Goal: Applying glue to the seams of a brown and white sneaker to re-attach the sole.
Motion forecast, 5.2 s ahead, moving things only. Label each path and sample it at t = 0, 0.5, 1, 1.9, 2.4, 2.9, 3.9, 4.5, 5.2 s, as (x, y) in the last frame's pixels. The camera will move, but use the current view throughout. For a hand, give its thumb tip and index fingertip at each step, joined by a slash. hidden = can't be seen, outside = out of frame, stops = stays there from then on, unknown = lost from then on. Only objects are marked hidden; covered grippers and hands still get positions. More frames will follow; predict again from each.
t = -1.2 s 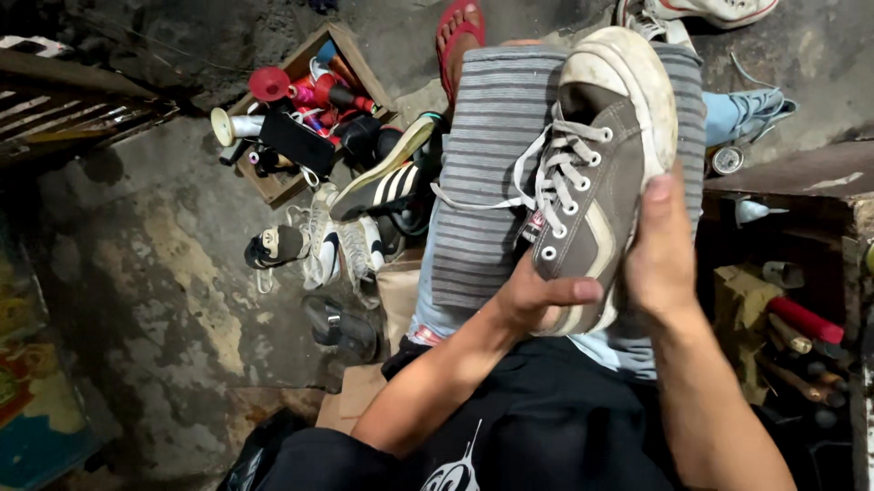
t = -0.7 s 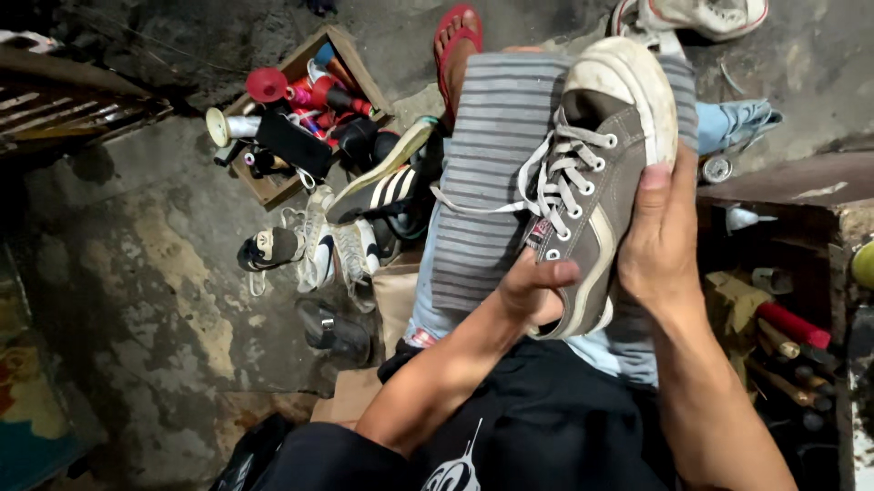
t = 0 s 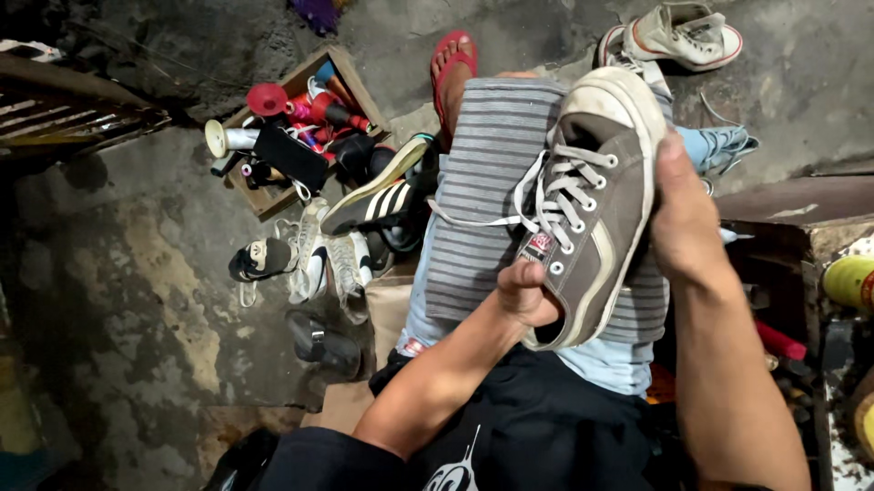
brown and white sneaker: (593, 209) (588, 211) (611, 183) (601, 178) (605, 147) (612, 147) (623, 142) (648, 149) (766, 276)
left hand: (544, 273)/(595, 211) (556, 278)/(600, 217) (557, 236)/(609, 186) (539, 212)/(590, 174) (618, 213)/(629, 186) (619, 187)/(630, 182) (643, 248)/(615, 259) (688, 243)/(687, 216) (868, 423)/(824, 315)
right hand: (669, 142)/(639, 121) (648, 126)/(629, 119) (688, 132)/(663, 106) (651, 198)/(664, 155) (659, 158)/(653, 117) (656, 163)/(661, 114) (695, 196)/(683, 144) (765, 216)/(732, 131) outside

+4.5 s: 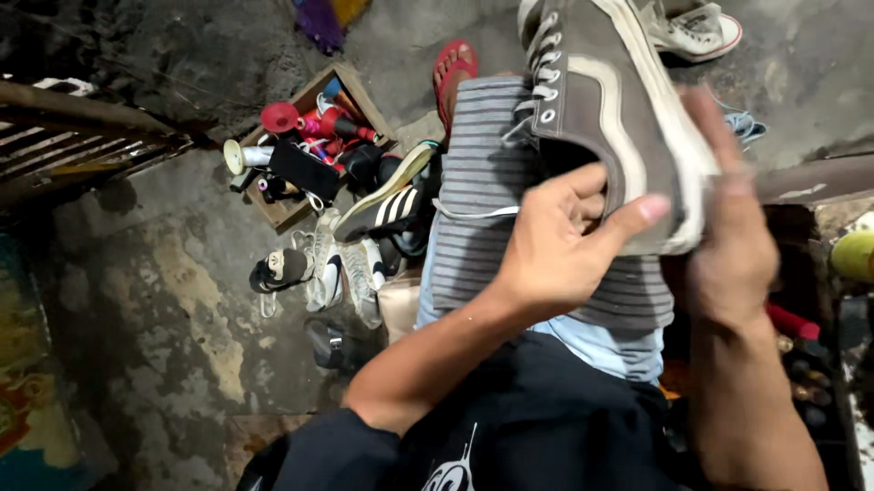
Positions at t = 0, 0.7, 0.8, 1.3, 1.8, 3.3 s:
brown and white sneaker: (617, 123) (710, 219) (706, 226) (729, 247) (708, 229) (589, 254)
left hand: (659, 207)/(660, 184) (801, 339)/(769, 252) (785, 345)/(762, 263) (803, 344)/(778, 260) (722, 286)/(714, 211) (602, 172)/(607, 155)
right hand: (723, 174)/(697, 101) outside/(840, 143) (849, 286)/(828, 160) outside/(861, 142) outside/(757, 88) (664, 127)/(600, 99)

